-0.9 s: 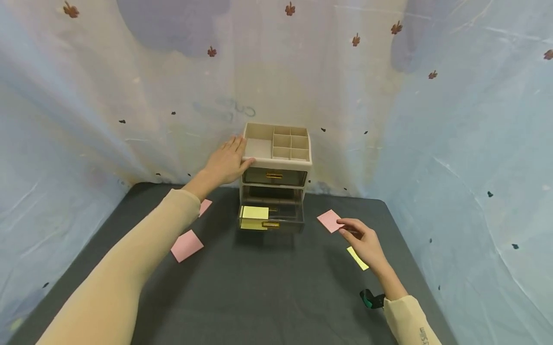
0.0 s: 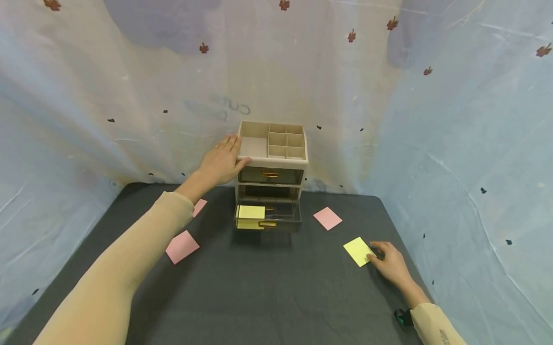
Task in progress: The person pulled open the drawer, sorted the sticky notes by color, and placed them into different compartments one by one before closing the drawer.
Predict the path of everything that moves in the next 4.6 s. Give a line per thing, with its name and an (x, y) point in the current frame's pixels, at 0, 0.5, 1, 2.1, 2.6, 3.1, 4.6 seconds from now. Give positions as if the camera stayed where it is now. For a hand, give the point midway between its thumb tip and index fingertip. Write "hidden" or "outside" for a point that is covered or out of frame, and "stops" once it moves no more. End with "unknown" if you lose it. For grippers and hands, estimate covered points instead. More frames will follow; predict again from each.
yellow sticky note pad: (359, 251) (360, 251) (360, 251) (359, 249) (357, 248) (358, 240) (326, 205)
right hand: (366, 251) (361, 254) (362, 254) (368, 247) (366, 246) (366, 237) (334, 202)

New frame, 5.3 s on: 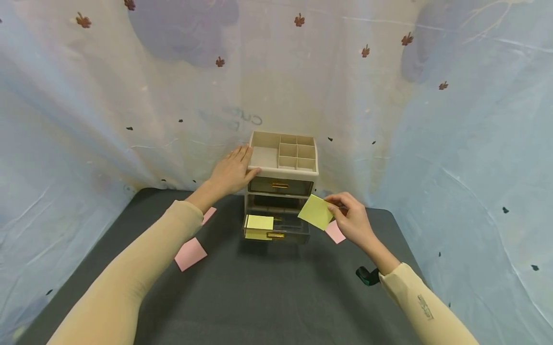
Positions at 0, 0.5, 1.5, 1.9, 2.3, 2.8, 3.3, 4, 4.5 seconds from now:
yellow sticky note pad: (316, 212) (302, 212) (286, 222) stops
right hand: (323, 204) (308, 203) (286, 214) (283, 219) (284, 220) (285, 219) (284, 219) stops

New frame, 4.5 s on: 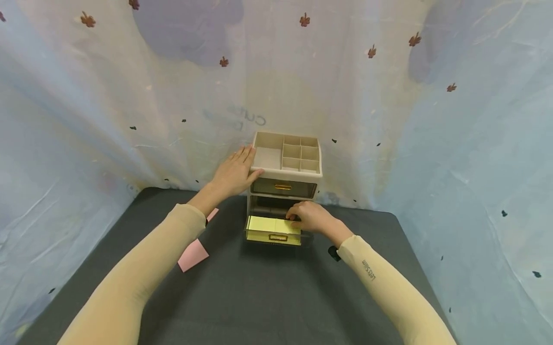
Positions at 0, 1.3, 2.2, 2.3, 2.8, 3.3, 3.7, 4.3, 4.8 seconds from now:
left hand: (254, 159) (204, 170) (158, 216) (157, 224) (156, 239) (155, 242) (154, 241) (153, 239) (148, 235)
right hand: (284, 223) (312, 178) (313, 157) stops

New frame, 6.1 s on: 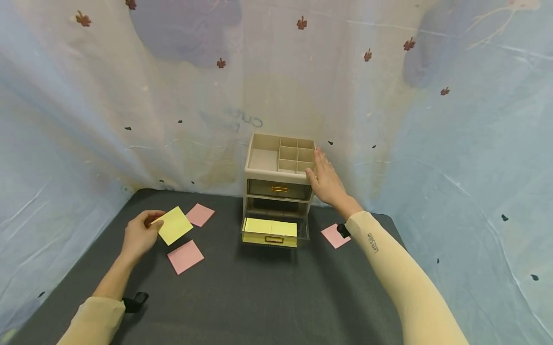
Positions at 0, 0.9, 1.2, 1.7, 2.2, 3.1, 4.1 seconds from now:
yellow sticky note pad: (173, 225) (211, 208) (225, 206) (246, 209) (262, 215) (273, 225) (273, 226)
left hand: (157, 217) (196, 198) (211, 196) (233, 198) (253, 205) (268, 219) (268, 224)

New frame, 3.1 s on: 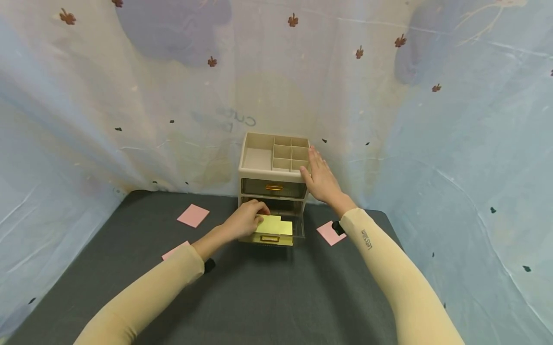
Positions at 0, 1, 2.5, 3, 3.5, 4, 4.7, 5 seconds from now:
left hand: (263, 218) (262, 224) (257, 210) (249, 216) (252, 235) (258, 250) (261, 246) (262, 244)

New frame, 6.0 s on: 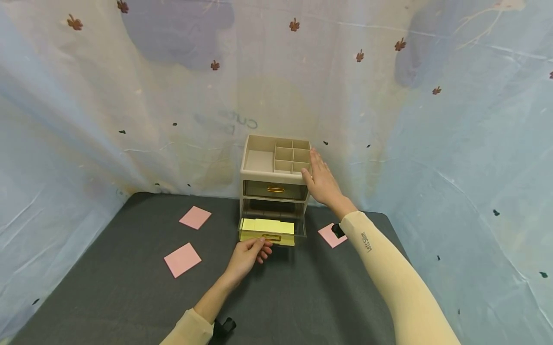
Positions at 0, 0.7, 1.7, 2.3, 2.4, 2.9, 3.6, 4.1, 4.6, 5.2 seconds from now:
clear drawer with gold handle: (272, 230) (273, 227) (273, 222) (273, 218) (273, 217) (273, 215) (274, 210) stops
yellow sticky note pad: (285, 228) (285, 225) (285, 220) (284, 216) (284, 215) (284, 212) (285, 209) hidden hidden hidden
yellow sticky note pad: (268, 225) (268, 222) (268, 218) (268, 213) (269, 212) (269, 209) (269, 207) hidden hidden hidden
left hand: (265, 243) (266, 239) (266, 232) (266, 227) (266, 227) (267, 222) (267, 215) (267, 210) (268, 209) (268, 219)

